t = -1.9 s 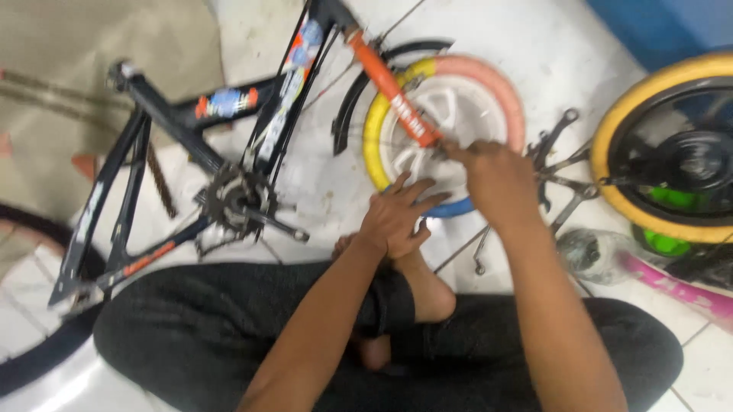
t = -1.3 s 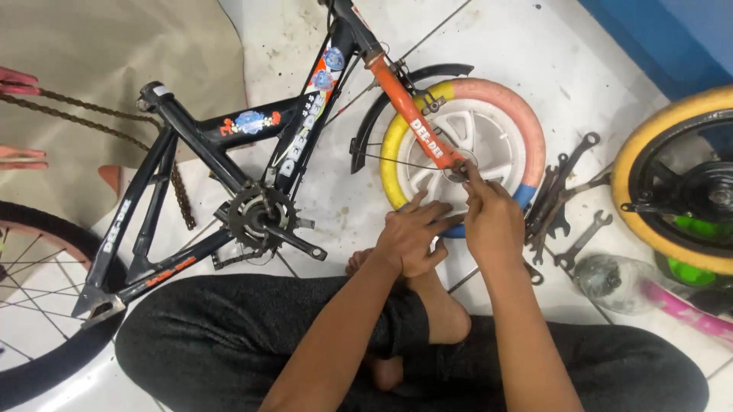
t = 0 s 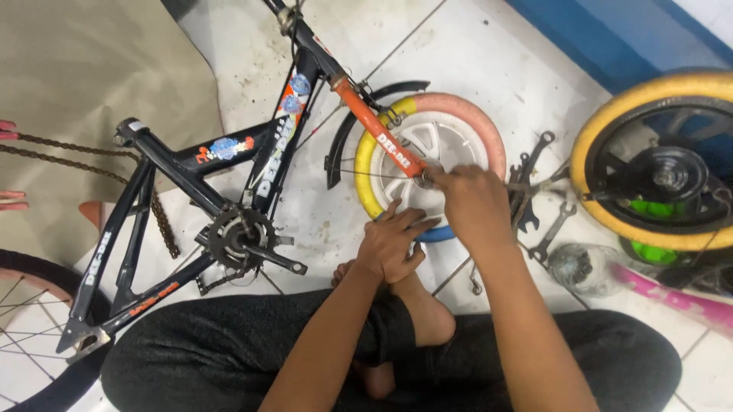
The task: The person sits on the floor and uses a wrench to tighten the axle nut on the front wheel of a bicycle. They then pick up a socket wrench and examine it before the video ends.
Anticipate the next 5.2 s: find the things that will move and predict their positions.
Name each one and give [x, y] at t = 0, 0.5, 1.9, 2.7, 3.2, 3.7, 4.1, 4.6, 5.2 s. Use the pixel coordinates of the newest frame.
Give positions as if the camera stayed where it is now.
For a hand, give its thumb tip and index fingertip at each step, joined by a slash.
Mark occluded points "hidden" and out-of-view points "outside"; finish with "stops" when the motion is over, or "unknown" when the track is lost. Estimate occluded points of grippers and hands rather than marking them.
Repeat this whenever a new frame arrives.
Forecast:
steel combination wrench: [447, 189] [446, 188] [460, 206] [454, 197] [438, 195] [440, 192] [443, 198] [467, 191] [450, 196]
right hand: [447, 181]/[432, 182] [438, 191]/[432, 179] [444, 203]/[441, 192] [443, 197]/[446, 176] [431, 192]/[433, 174] [433, 190]/[437, 174] [429, 196]/[434, 175] [435, 189]/[457, 175] [442, 191]/[436, 173]

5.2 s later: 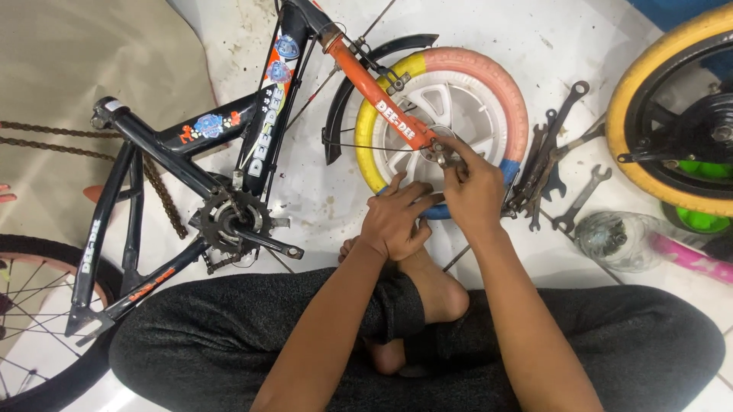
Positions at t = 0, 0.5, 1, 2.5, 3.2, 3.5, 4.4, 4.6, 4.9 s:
right hand: [450, 162]/[442, 142] [447, 160]/[440, 139] [439, 161]/[444, 140] [456, 152]/[449, 148] [451, 153]/[449, 151] [452, 161]/[450, 152] [449, 160]/[451, 155] [458, 149]/[456, 148] [434, 164]/[447, 143]

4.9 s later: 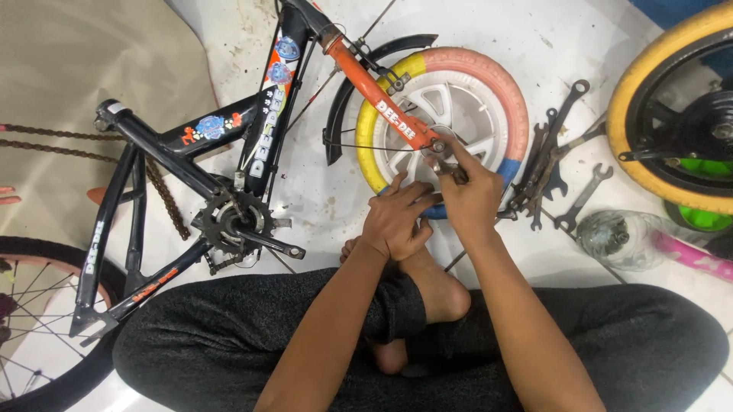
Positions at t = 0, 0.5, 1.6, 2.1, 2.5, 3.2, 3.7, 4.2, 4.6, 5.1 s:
steel combination wrench: [456, 173] [462, 170] [448, 178] [444, 171] [449, 174] [448, 188] [448, 182] [447, 195] [446, 193] [452, 196]
right hand: [435, 163]/[447, 142] [446, 160]/[457, 138] [436, 172]/[435, 135] [436, 175]/[434, 127] [440, 173]/[441, 129] [432, 176]/[442, 140] [430, 172]/[440, 138] [433, 182]/[444, 143] [431, 179]/[442, 140] [440, 174]/[448, 151]

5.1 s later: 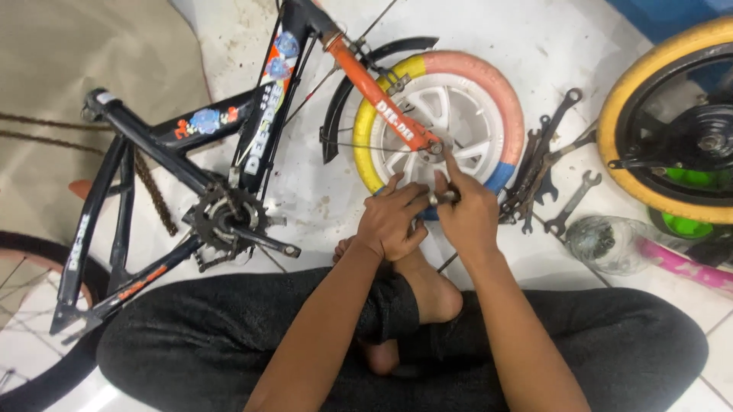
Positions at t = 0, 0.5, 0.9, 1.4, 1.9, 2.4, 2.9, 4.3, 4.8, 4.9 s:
steel combination wrench: [449, 197] [442, 190] [447, 187] [444, 182] [446, 198] [446, 197] [435, 195] [457, 168] [445, 168] [443, 167]
right hand: [437, 175]/[446, 153] [433, 171]/[445, 141] [429, 170]/[444, 141] [431, 174]/[443, 130] [428, 182]/[443, 145] [431, 181]/[444, 146] [420, 189]/[427, 147] [429, 179]/[457, 167] [432, 165]/[449, 159] [431, 162]/[450, 154]

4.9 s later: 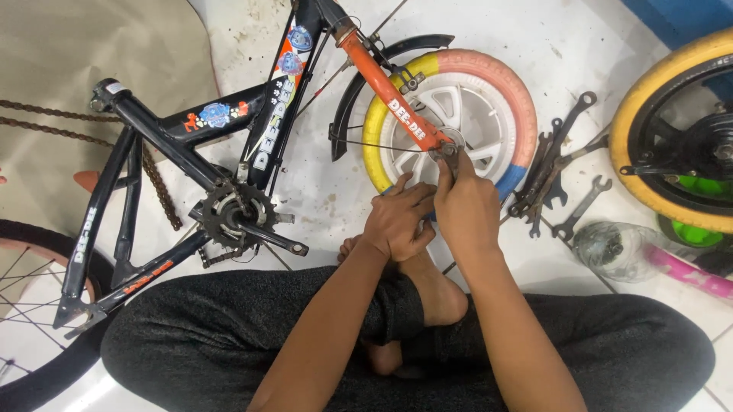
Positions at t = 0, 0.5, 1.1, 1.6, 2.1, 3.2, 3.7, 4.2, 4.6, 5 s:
steel combination wrench: [455, 168] [477, 161] [464, 158] [461, 166] [459, 166] [467, 151] [473, 142] [467, 168] stops
right hand: [442, 163]/[462, 156] [468, 165]/[468, 142] [453, 164]/[454, 141] [451, 161]/[464, 142] [451, 163]/[457, 141] [472, 159]/[458, 144] [477, 154]/[475, 129] [434, 153]/[446, 146] stops

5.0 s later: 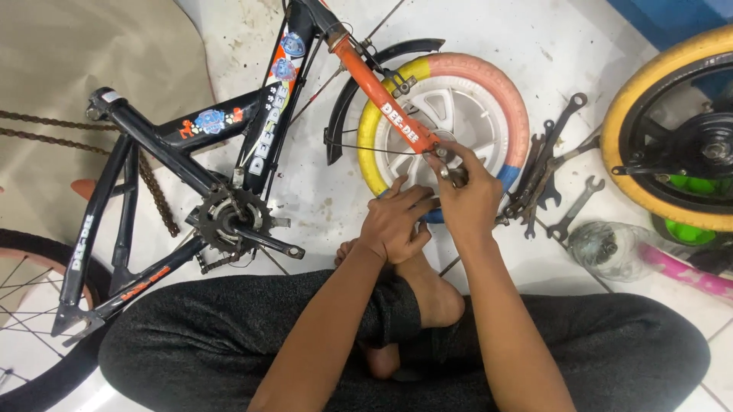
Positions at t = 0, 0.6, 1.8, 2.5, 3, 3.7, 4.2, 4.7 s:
steel combination wrench: [457, 176] [454, 180] [465, 183] [515, 225] [484, 201] [490, 206] [481, 205] [482, 202]
small metal axle nut: [441, 152] [439, 153] [441, 152] [488, 202] [461, 183] [465, 188] [455, 188] [455, 183]
right hand: [427, 160]/[442, 146] [442, 164]/[444, 145] [444, 165]/[449, 151] [502, 197]/[495, 202] [469, 178]/[456, 206] [477, 182]/[454, 195] [463, 184]/[448, 196] [464, 183]/[451, 194]

